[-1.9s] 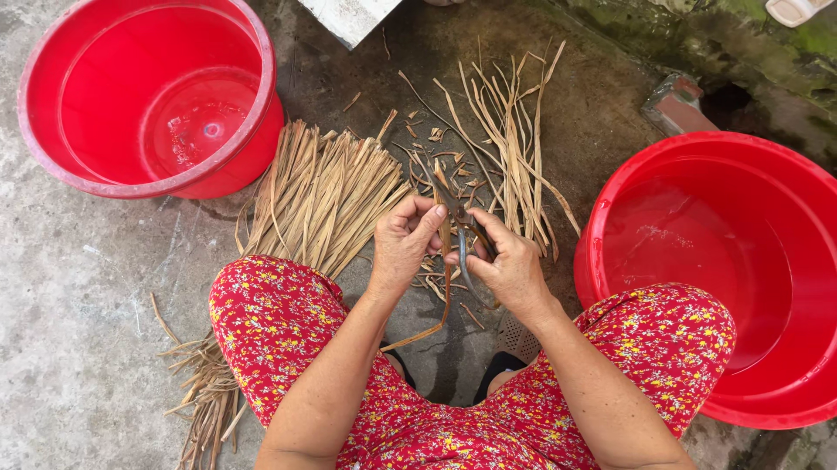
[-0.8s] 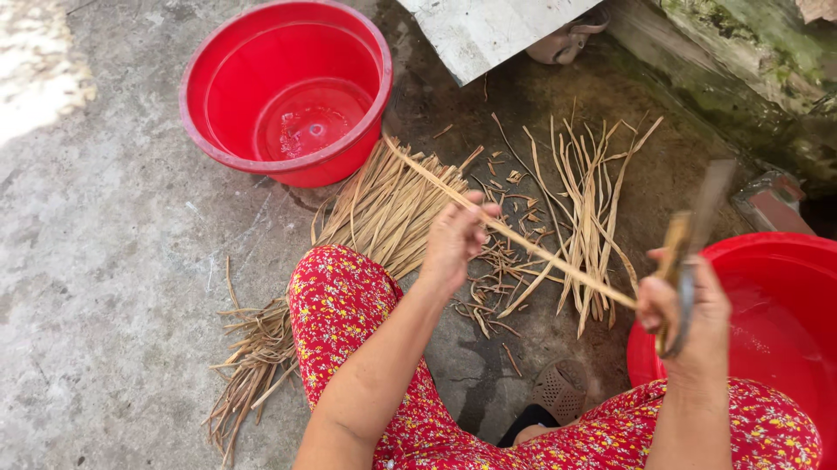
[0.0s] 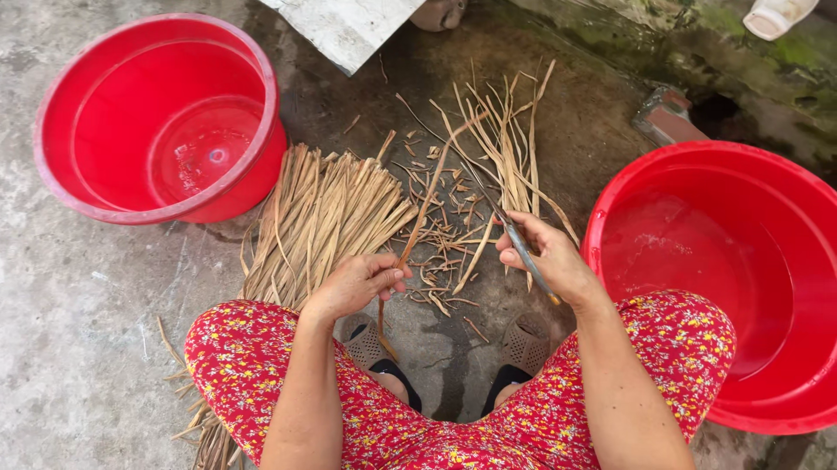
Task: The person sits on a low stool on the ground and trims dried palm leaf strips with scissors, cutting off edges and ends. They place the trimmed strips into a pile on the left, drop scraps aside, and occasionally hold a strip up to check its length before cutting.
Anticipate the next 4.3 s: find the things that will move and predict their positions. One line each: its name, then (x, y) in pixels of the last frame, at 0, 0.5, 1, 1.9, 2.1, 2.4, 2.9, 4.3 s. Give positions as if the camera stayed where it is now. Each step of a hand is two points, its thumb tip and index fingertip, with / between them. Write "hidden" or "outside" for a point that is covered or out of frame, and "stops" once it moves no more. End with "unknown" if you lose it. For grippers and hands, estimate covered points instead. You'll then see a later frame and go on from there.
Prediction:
metal scissors: (506, 222) (489, 236) (411, 292) (612, 135) (602, 131) (590, 151) (605, 145) (571, 222)
dried palm leaf strip: (405, 255) (403, 270) (322, 211) hidden hidden hidden hidden hidden
left hand: (402, 273)/(409, 277) (400, 284)/(406, 290) (345, 222)/(359, 213) (354, 372)/(353, 376) (379, 364)/(378, 367) (400, 367)/(397, 371) (385, 360)/(380, 361) (341, 327)/(330, 317)
right hand: (502, 256)/(499, 221) (484, 262)/(479, 241) (407, 317)/(409, 288) (589, 157)/(600, 136) (581, 161)/(592, 136) (572, 172)/(580, 149) (581, 184)/(592, 154) (555, 244)/(564, 219)

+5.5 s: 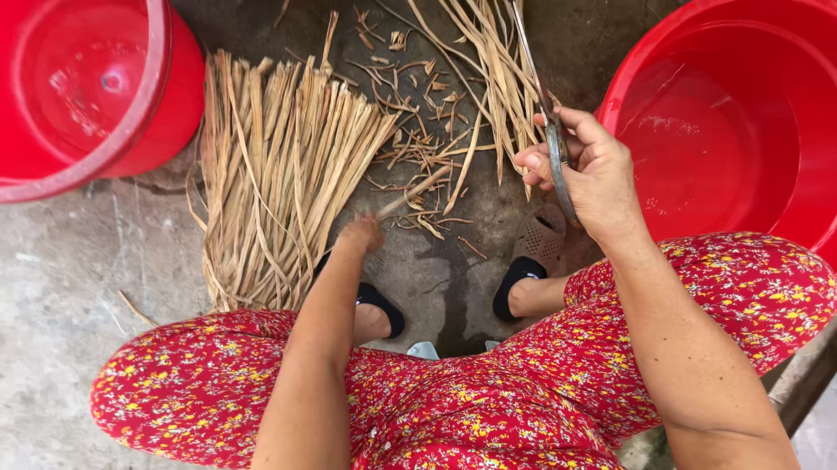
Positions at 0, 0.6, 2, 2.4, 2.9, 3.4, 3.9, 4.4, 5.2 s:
metal scissors: (548, 115) (632, 89) (504, 144) (519, 144) (833, 46) (564, 121) (527, 146) (508, 158) (521, 96)
dried palm leaf strip: hidden (487, 205) (480, 215) (478, 214) (566, 164) (391, 174) (420, 187) (396, 207) (489, 86)
left hand: (383, 227)/(374, 205) (468, 228)/(467, 213) (482, 146)/(485, 140) (479, 145)/(482, 134) (497, 182)/(536, 197) (311, 64)/(345, 69) (441, 186)/(450, 198) (425, 182)/(434, 198) (233, 61)/(245, 26)
right hand: (530, 155)/(541, 116) (582, 124)/(612, 81) (488, 199)/(498, 140) (482, 199)/(492, 147) (738, 74)/(766, 35) (548, 160)/(561, 112) (518, 195)/(521, 136) (495, 200)/(493, 170) (504, 136)/(520, 96)

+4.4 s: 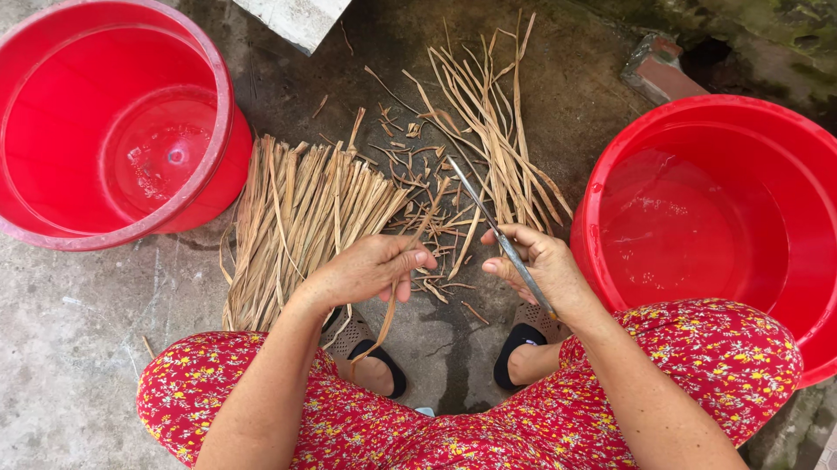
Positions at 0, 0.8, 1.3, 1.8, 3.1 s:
metal scissors: (498, 234) (508, 184) (631, 109) (651, 145) (511, 214)
dried palm leaf strip: (399, 272) (482, 175) hidden hidden hidden
dried palm leaf strip: (337, 222) (337, 222) (337, 222) (352, 231) (483, 285)
left hand: (424, 252)/(433, 265) (280, 158)/(292, 133) (355, 228)/(340, 211) (375, 244)/(356, 230) (439, 214)/(449, 195)
right hand: (486, 269)/(486, 243) (495, 215)/(508, 184) (599, 149)/(627, 120) (614, 170)/(631, 145) (484, 255)/(499, 200)

